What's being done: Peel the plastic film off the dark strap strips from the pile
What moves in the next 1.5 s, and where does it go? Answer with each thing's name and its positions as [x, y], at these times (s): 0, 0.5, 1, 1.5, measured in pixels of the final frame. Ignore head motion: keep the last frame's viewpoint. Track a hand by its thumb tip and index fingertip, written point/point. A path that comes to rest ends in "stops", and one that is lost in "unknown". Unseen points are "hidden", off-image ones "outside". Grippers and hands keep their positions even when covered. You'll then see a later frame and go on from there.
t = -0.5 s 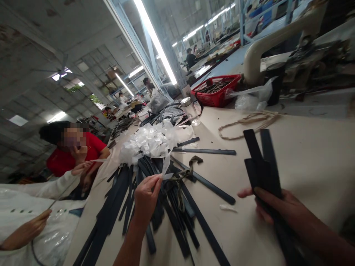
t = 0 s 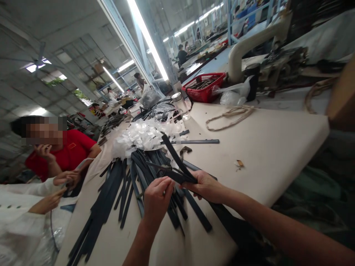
bunch of dark straps: [193, 180] [214, 179] [243, 188] [247, 207]
clear plastic film sleeve: [169, 174] [183, 172] [185, 168] [186, 169]
left hand: [172, 183]/[174, 180] [188, 190]/[196, 194] [192, 178]/[193, 181] [198, 178]/[198, 181]
right hand: [180, 186]/[182, 189] [200, 182]/[197, 191] [223, 187]/[221, 203] [229, 207]/[232, 227]

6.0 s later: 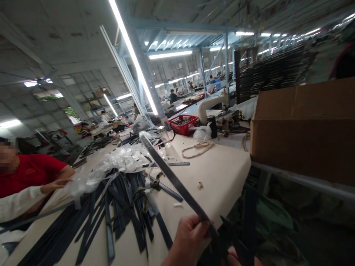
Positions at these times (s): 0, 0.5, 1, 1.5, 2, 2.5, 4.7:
bunch of dark straps: hidden hidden [242, 242] [255, 232] [254, 228] [237, 225] outside
dark strap: [197, 209] [218, 238] [218, 240] [213, 243] [213, 245] [174, 218] hidden
clear plastic film sleeve: [164, 166] [188, 188] [190, 186] [186, 190] [190, 198] [167, 195] hidden
left hand: [211, 215]/[217, 226] [218, 234]/[223, 245] [214, 226]/[219, 235] [201, 213]/[205, 220] [189, 193]/[195, 196] [166, 175]/[164, 172] unknown

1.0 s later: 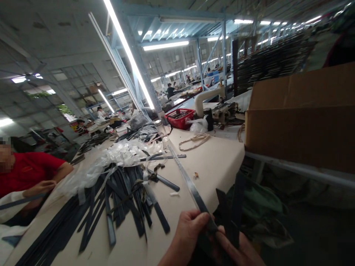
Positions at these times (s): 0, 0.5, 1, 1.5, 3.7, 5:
bunch of dark straps: [233, 225] [244, 215] [243, 212] [229, 211] outside [148, 230]
dark strap: [211, 224] [206, 227] [206, 229] [170, 207] hidden hidden
clear plastic film sleeve: [186, 177] [181, 181] [185, 188] [164, 187] hidden hidden
left hand: [208, 212]/[212, 220] [196, 201]/[200, 208] [185, 183]/[190, 186] [163, 168]/[161, 165] unknown
right hand: [215, 233]/[215, 252] [222, 216]/[213, 211] [223, 231]/[218, 236] [217, 214]/[208, 221] outside [137, 237]/[139, 259]

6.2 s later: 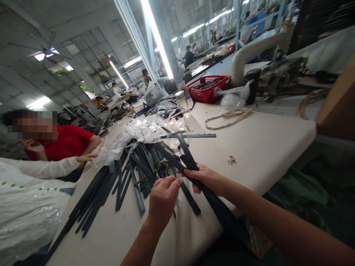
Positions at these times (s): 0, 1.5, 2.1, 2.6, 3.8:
bunch of dark straps: [194, 174] [250, 219] [238, 213] [237, 210] hidden
dark strap: hidden [220, 202] [213, 200] [215, 198] [251, 216]
clear plastic film sleeve: [179, 185] [175, 168] [175, 168] [188, 170] [218, 167]
left hand: [179, 185]/[183, 180] [174, 165]/[177, 168] [178, 170]/[181, 170] [209, 185]/[213, 185] [257, 216]/[267, 224]
right hand: [182, 170]/[179, 177] [238, 223]/[244, 237] [227, 214]/[234, 230] [224, 207]/[227, 225] unknown

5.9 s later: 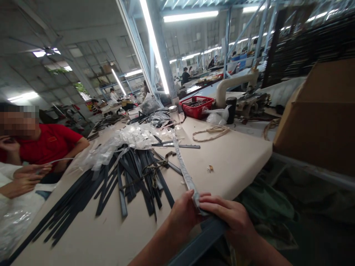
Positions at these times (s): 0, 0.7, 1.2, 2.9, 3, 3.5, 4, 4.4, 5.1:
bunch of dark straps: [208, 236] [216, 220] [221, 172] [99, 246] [96, 261] [141, 229] [172, 208] [226, 166] [223, 172]
dark strap: [201, 208] [162, 196] [195, 183] hidden hidden hidden hidden hidden hidden
clear plastic film sleeve: [185, 170] [162, 173] [178, 209] hidden hidden hidden hidden hidden hidden
left hand: [194, 187]/[208, 195] [163, 156]/[165, 153] [173, 225]/[180, 228] unknown
right hand: [206, 216]/[196, 207] [209, 244]/[207, 248] [201, 177]/[198, 179] outside outside [125, 246]/[128, 258] [162, 214]/[160, 227] [216, 162]/[213, 167] [214, 164]/[210, 168]

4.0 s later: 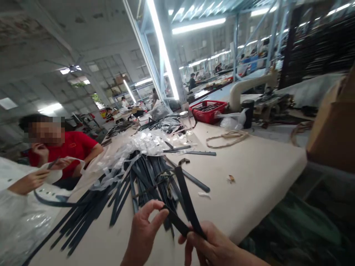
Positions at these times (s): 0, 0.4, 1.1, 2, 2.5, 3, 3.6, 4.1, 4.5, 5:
bunch of dark straps: [193, 225] [252, 177] [249, 184] [215, 195] [224, 186] [235, 213] [236, 212] stops
clear plastic film sleeve: hidden [180, 152] [183, 152] [193, 202] [205, 195] [185, 170] [189, 171] stops
left hand: [167, 210]/[165, 212] [178, 157]/[180, 156] [184, 154]/[184, 158] [200, 214]/[198, 213] [208, 201]/[208, 205] [186, 173]/[187, 176] [191, 177]/[193, 179] [192, 179]/[195, 179] stops
right hand: [183, 233]/[180, 247] [239, 172]/[234, 178] [237, 175]/[231, 179] [204, 194]/[203, 200] [213, 185]/[209, 191] [227, 210]/[225, 219] [226, 207]/[224, 215] [228, 209]/[226, 218] [230, 209]/[227, 217] [233, 209]/[228, 215]

